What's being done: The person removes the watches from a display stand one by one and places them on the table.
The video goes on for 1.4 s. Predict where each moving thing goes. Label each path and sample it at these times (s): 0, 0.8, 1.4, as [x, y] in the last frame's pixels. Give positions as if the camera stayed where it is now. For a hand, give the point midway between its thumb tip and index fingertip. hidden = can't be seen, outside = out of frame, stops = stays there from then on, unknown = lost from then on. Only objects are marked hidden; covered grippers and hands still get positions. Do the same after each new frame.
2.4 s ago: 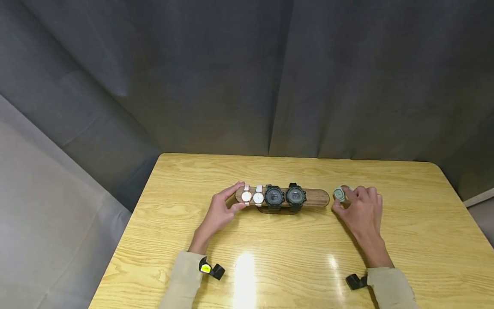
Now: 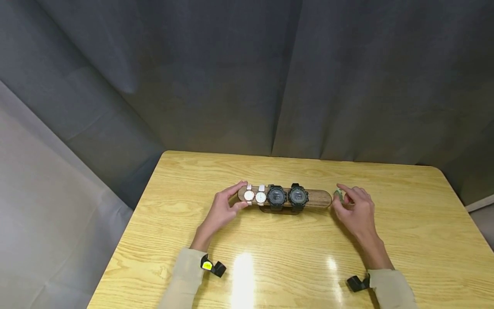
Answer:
mint green digital watch: [339, 197] [350, 195] [350, 195]
right hand: [341, 191] [324, 194] [310, 200]

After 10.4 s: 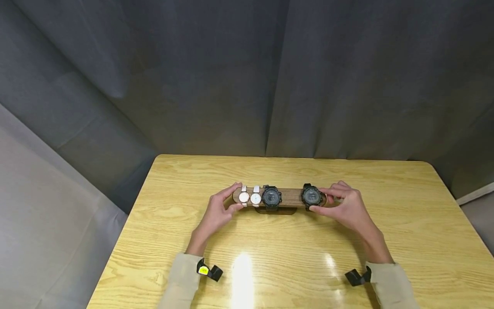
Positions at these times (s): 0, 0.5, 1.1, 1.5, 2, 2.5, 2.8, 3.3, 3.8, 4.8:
black digital sports watch: [312, 197] [313, 197] [317, 196] [320, 196] [326, 193] [331, 191] [335, 190] [339, 190] [346, 190] [358, 189]
right hand: [320, 202] [322, 201] [326, 199] [329, 199] [334, 196] [339, 196] [343, 195] [347, 195] [353, 194] [365, 193]

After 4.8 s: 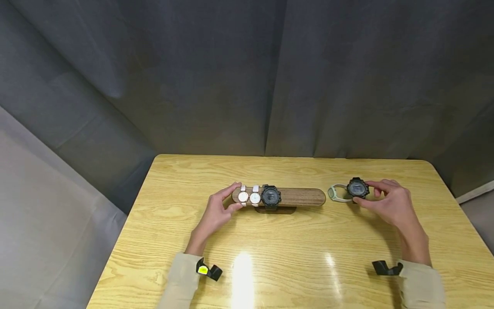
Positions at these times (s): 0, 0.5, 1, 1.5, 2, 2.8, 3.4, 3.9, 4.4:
black digital sports watch: [357, 188] [362, 191] [364, 193] [365, 194] [368, 194] stops
right hand: [365, 192] [369, 195] [370, 197] [371, 196] [374, 196] [371, 195] [347, 193] [330, 198] [320, 197]

